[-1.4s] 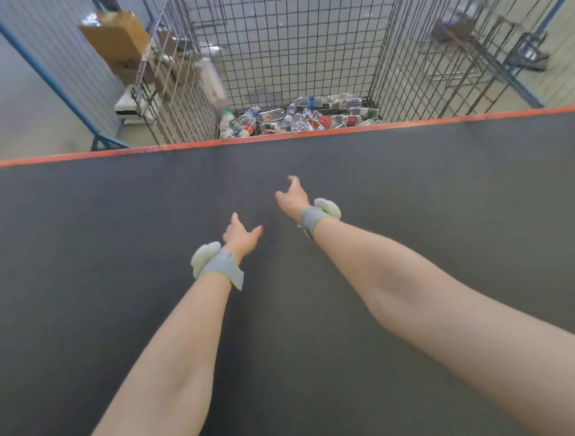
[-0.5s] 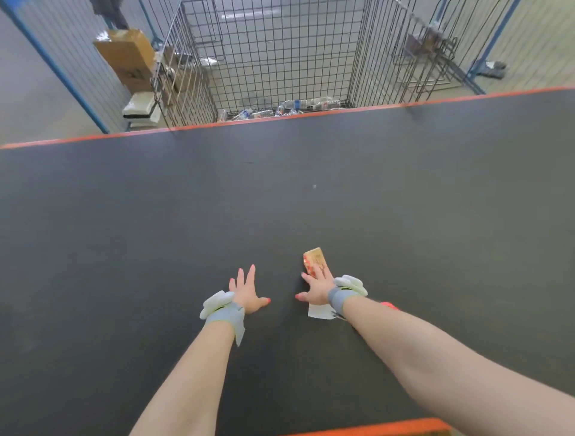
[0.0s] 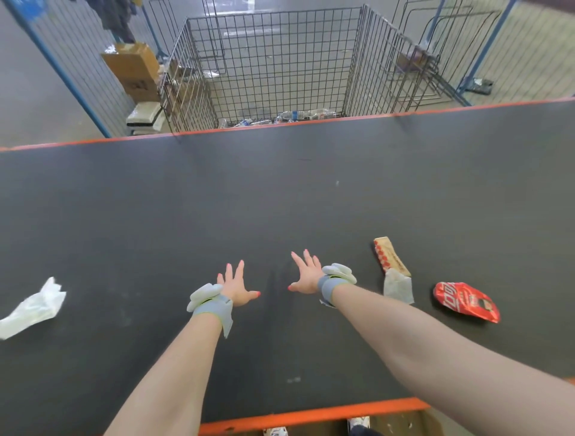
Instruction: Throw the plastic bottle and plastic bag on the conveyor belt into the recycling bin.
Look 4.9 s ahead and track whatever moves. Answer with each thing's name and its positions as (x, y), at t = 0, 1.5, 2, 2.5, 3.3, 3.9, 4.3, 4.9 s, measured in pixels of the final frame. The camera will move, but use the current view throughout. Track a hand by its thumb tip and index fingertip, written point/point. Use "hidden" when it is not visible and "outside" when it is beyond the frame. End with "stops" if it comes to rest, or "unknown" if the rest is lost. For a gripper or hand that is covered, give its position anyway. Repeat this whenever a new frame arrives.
clear ribbed water bottle with red label: hidden (147, 280) (219, 241) (227, 112) hidden hidden hidden hidden
left hand: (258, 292)/(239, 261) (187, 303)/(158, 276) (229, 246)/(202, 234) (239, 107)/(233, 118) (253, 252)/(233, 236) (264, 287)/(244, 265) (234, 295)/(211, 273) (179, 278)/(161, 264)
right hand: (289, 288)/(294, 252) (259, 271)/(258, 259) (270, 246)/(271, 228) (268, 137)/(278, 128) (264, 255)/(278, 231) (322, 274)/(321, 245) (288, 302)/(293, 276) (224, 282)/(235, 255)

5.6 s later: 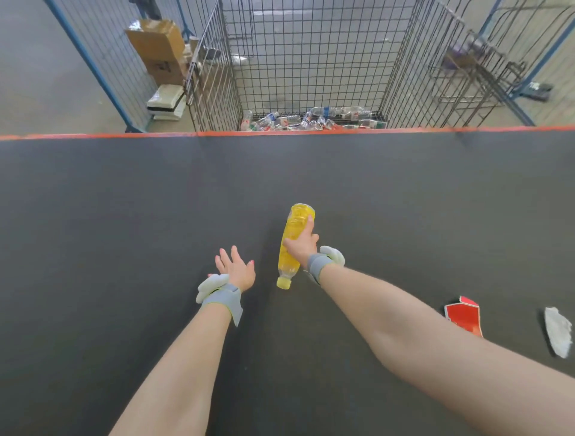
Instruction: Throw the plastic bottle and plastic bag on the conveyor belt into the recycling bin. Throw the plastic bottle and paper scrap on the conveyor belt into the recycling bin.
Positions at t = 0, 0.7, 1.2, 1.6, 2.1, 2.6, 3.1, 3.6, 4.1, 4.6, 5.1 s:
yellow plastic bottle: (296, 243) (298, 99) hidden hidden hidden hidden hidden hidden hidden hidden hidden
crushed clear plastic bottle: hidden hidden outside outside outside outside (263, 334) (268, 252) (291, 104) hidden hidden
left hand: (248, 261)/(230, 247) (261, 244)/(243, 230) (264, 349)/(243, 326) (256, 351)/(236, 325) (209, 365)/(191, 342) (199, 345)/(185, 325) (185, 332)/(148, 310) (242, 289)/(230, 273) (265, 195)/(255, 183) (260, 251)/(250, 236) (227, 322)/(217, 303)
right hand: (287, 241)/(311, 218) (289, 222)/(304, 199) (323, 342)/(337, 305) (308, 350)/(320, 308) (291, 372)/(302, 329) (229, 352)/(261, 308) (264, 290)/(273, 270) (269, 257)/(278, 232) (279, 113)/(300, 109) (274, 221)/(286, 205) (263, 353)/(259, 310)

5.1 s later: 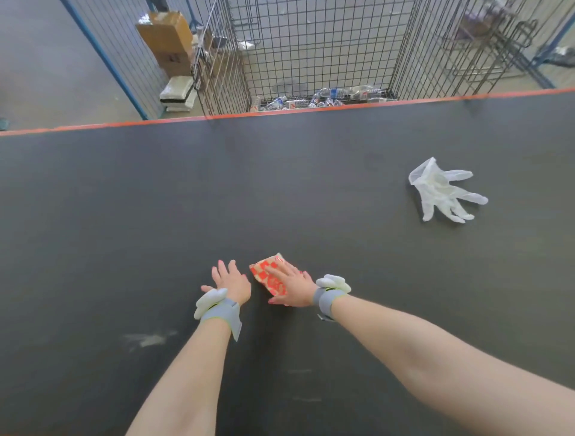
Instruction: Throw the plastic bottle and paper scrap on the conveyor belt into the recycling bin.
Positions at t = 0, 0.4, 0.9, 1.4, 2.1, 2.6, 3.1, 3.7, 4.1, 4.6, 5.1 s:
bottle with dark blue label and blue cap: hidden hidden hidden (22, 328) (22, 328) (245, 306) (279, 212) hidden hidden hidden hidden
left hand: (238, 274)/(229, 259) (258, 292)/(243, 275) (252, 300)/(234, 278) (244, 310)/(225, 287) (180, 298)/(164, 277) (200, 297)/(189, 284) (238, 219)/(226, 209) (260, 188)/(248, 178) (264, 269)/(248, 254) (260, 288)/(241, 269) (216, 296)/(198, 276)
right hand: (270, 300)/(267, 265) (303, 275)/(315, 251) (302, 279)/(315, 253) (304, 289)/(318, 262) (248, 303)/(259, 273) (229, 305)/(251, 264) (270, 203)/(298, 183) (278, 154)/(296, 138) (292, 267)/(309, 233) (304, 292)/(318, 258) (243, 289)/(247, 251)

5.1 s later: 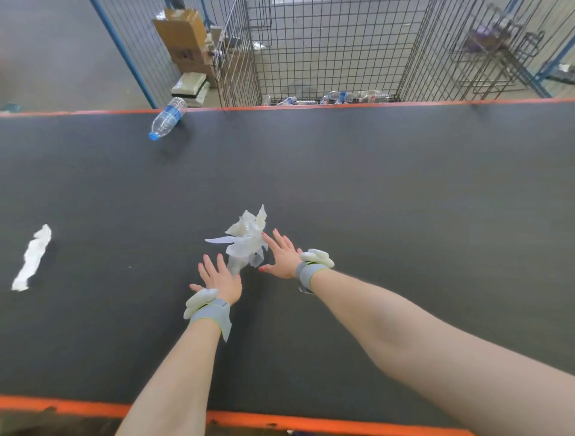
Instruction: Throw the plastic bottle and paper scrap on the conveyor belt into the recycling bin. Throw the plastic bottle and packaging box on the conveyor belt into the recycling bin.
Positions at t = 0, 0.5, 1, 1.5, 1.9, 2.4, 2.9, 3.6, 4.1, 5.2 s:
bottle with light blue label and blue cap: (168, 119) (168, 119) (168, 119) (269, 102) (307, 88) hidden hidden hidden hidden hidden
bottle with blue label and white cap: hidden hidden hidden hidden hidden hidden hidden (88, 313) (88, 313) (307, 197)
left hand: (234, 273)/(217, 253) (247, 232)/(229, 217) (248, 166)/(231, 157) (246, 157)/(237, 149) (268, 158)/(260, 149) (280, 199)/(270, 188) (295, 258)/(282, 236) (288, 294)/(274, 271) (251, 292)/(236, 272) (270, 201)/(259, 190)
right hand: (260, 267)/(264, 233) (286, 210)/(294, 198) (271, 171)/(278, 154) (261, 152)/(257, 139) (283, 143)/(286, 130) (316, 184)/(323, 169) (337, 243)/(349, 217) (345, 284)/(358, 254) (304, 293)/(315, 262) (299, 190)/(328, 179)

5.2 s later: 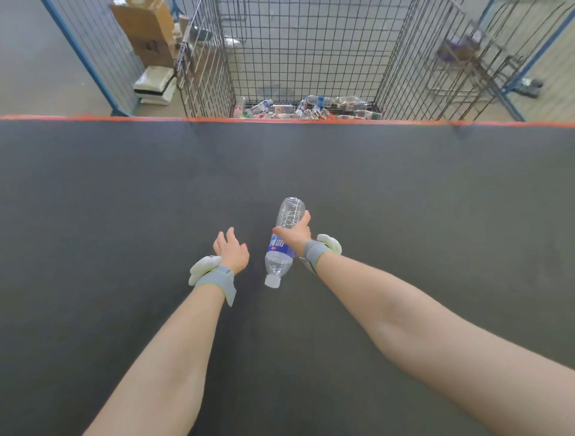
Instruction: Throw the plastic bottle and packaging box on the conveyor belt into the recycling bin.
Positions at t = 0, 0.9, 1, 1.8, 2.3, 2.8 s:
bottle with long red label and white cap: hidden (40, 233) (40, 233) (40, 233) (259, 193) (272, 95)
left hand: (242, 241)/(229, 226) (253, 235)/(239, 215) (253, 256)/(236, 233) (220, 276)/(199, 247) (268, 210)/(250, 193) (288, 125)/(261, 123)
right hand: (275, 228)/(308, 212) (268, 230)/(284, 208) (271, 253)/(288, 230) (276, 279)/(289, 252) (298, 222)/(307, 204) (299, 138)/(310, 126)

